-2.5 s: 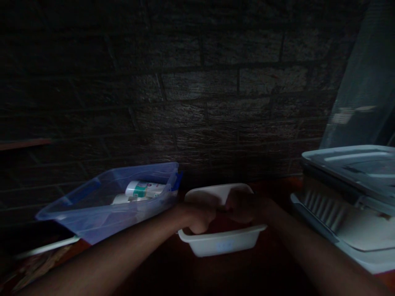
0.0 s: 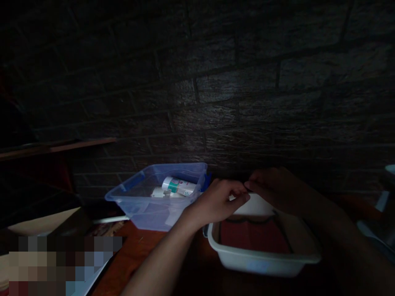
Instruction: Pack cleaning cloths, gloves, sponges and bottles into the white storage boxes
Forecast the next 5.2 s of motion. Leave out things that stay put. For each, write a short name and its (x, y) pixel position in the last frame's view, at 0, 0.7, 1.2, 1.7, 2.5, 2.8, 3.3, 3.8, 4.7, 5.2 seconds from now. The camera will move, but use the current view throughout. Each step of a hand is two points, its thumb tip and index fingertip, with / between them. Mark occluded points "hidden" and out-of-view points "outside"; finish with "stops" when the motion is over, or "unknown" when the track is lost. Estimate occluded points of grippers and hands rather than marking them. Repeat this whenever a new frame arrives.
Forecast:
white disposable glove: hidden (181, 217) (181, 217) (187, 185) (252, 177) (246, 181) (263, 166) (256, 166) (253, 204) (247, 203)
white disposable glove: hidden (181, 217) (181, 217) (183, 186) (241, 164) (235, 177) (226, 182) (228, 213) (229, 206) (223, 201)
left hand: (249, 197)/(251, 200) (189, 203)/(193, 199) unknown
right hand: (248, 184)/(251, 191) (249, 181)/(254, 190) (247, 184)/(251, 189) (250, 185)/(252, 190) (252, 163)/(246, 159) (252, 160)/(248, 165) (275, 143)/(269, 153) (271, 149)/(269, 153) (252, 175)/(256, 167) (255, 165)/(252, 157)

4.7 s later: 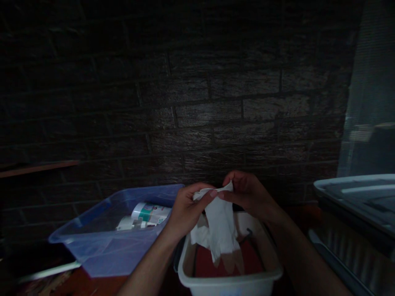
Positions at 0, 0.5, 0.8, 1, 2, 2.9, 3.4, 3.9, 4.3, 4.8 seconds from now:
white disposable glove: (222, 227) (216, 227) (215, 227) (220, 225) (213, 229) (216, 229) (222, 220) (219, 229) stops
white disposable glove: (200, 232) (195, 227) (196, 228) (197, 229) hidden (196, 228) (198, 234) (191, 229) (195, 232) (195, 228)
left hand: (216, 193)/(217, 194) (205, 185)/(211, 192) (207, 187)/(211, 197) (207, 187)/(209, 202) (216, 193)/(214, 197) (214, 191)/(215, 186) (211, 190)/(208, 197) (199, 191)/(198, 198) (205, 195)/(204, 200) (202, 196)/(201, 202)
right hand: (220, 198)/(225, 189) (222, 188)/(220, 180) (218, 195)/(215, 193) (220, 188)/(219, 192) (221, 193)/(216, 190) (221, 190)/(223, 186) (225, 180)/(227, 178) (232, 175)/(225, 179) (218, 195)/(219, 197) (222, 189)/(224, 195)

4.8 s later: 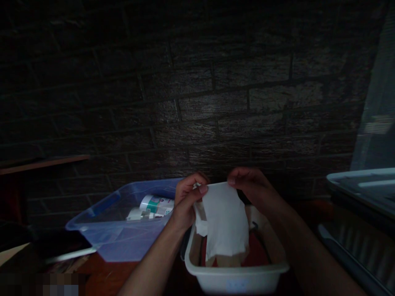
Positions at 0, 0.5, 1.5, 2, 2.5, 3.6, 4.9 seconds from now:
white disposable glove: (225, 222) (224, 223) (228, 215) (239, 215) (228, 207) (233, 211) (251, 208)
white disposable glove: (200, 220) (202, 220) (207, 222) (202, 226) (206, 227) (205, 238) (214, 211)
left hand: (207, 188)/(206, 194) (206, 200)/(209, 202) (219, 184)/(215, 175) (220, 182)/(220, 181) (215, 178)/(216, 179) (240, 209)/(239, 193) (213, 194)/(216, 170)
right hand: (227, 182)/(230, 187) (227, 185)/(232, 199) (220, 191)/(218, 175) (226, 176)/(226, 182) (236, 167)/(232, 158) (222, 185)/(220, 185) (238, 170)/(234, 174)

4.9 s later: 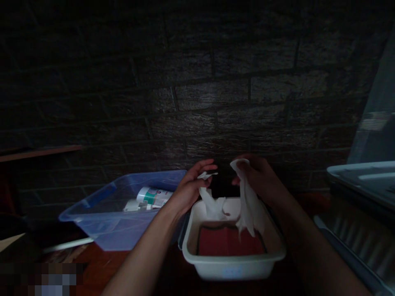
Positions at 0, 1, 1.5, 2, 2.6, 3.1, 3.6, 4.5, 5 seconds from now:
white disposable glove: (249, 200) (252, 200) (255, 200) (260, 229) (259, 220) (257, 217) (252, 211) stops
white disposable glove: (211, 202) (228, 211) (231, 190) (222, 199) (222, 193) (214, 209) (213, 207) (212, 201) (215, 201)
left hand: (210, 186)/(214, 162) (234, 204)/(236, 186) (223, 194)/(228, 186) (212, 173)/(218, 168) (218, 185)/(214, 200) (215, 177)/(218, 176) (208, 169)/(214, 170) (205, 166)/(207, 163) (206, 165)/(210, 164)
right hand: (236, 162)/(232, 166) (239, 153)/(239, 158) (249, 150)/(250, 150) (215, 196)/(214, 183) (225, 175)/(227, 177) (223, 176)/(225, 178) (225, 168)/(225, 176) (229, 161)/(229, 176) (226, 165)/(226, 175)

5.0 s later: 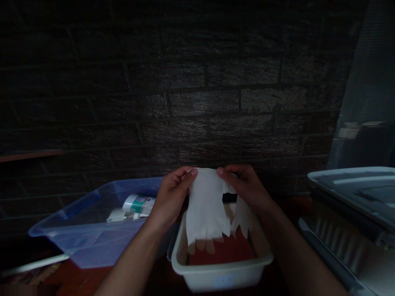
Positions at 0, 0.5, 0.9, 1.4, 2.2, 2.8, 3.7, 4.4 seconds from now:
white disposable glove: (242, 216) (243, 228) (241, 221) (246, 230) (245, 231) (245, 233) (248, 233) (241, 218)
white disposable glove: (206, 208) (194, 201) (192, 186) (193, 202) (192, 203) (190, 197) (185, 196) (205, 204)
left hand: (198, 171)/(203, 171) (182, 164)/(185, 165) (172, 161)/(174, 162) (168, 161)/(171, 163) (169, 162)/(171, 164) (163, 161)/(165, 162) (158, 160)/(159, 162) (199, 171)/(199, 170)
right hand: (218, 172)/(218, 182) (211, 212)/(213, 208) (214, 187)/(210, 188) (212, 199)/(223, 211) (214, 210)/(218, 217) (214, 198)/(227, 213) (213, 228)/(216, 237) (212, 183)/(209, 181)

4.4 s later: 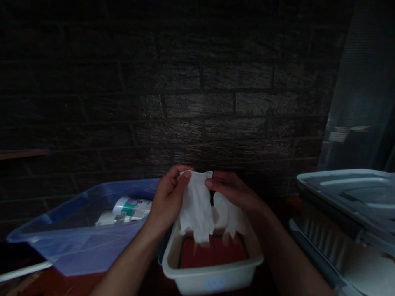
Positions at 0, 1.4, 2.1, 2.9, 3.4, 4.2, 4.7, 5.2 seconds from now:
white disposable glove: (233, 220) (203, 220) (211, 210) (225, 215) (208, 222) (205, 217) (215, 211) (220, 203)
white disposable glove: (197, 206) (198, 206) (198, 215) (195, 198) (200, 198) (201, 217) (210, 211) (214, 205)
left hand: (192, 173)/(192, 172) (199, 179)/(208, 179) (206, 180)/(210, 177) (188, 172)/(191, 168) (212, 185)/(213, 175) (205, 182)/(206, 193) (220, 216)/(223, 204) (210, 218)/(216, 211)
right hand: (205, 184)/(202, 183) (205, 181)/(202, 181) (213, 178)/(212, 171) (220, 169)/(222, 168) (210, 181)/(206, 169) (209, 179)/(212, 184) (214, 175)/(214, 178) (227, 164)/(227, 165)

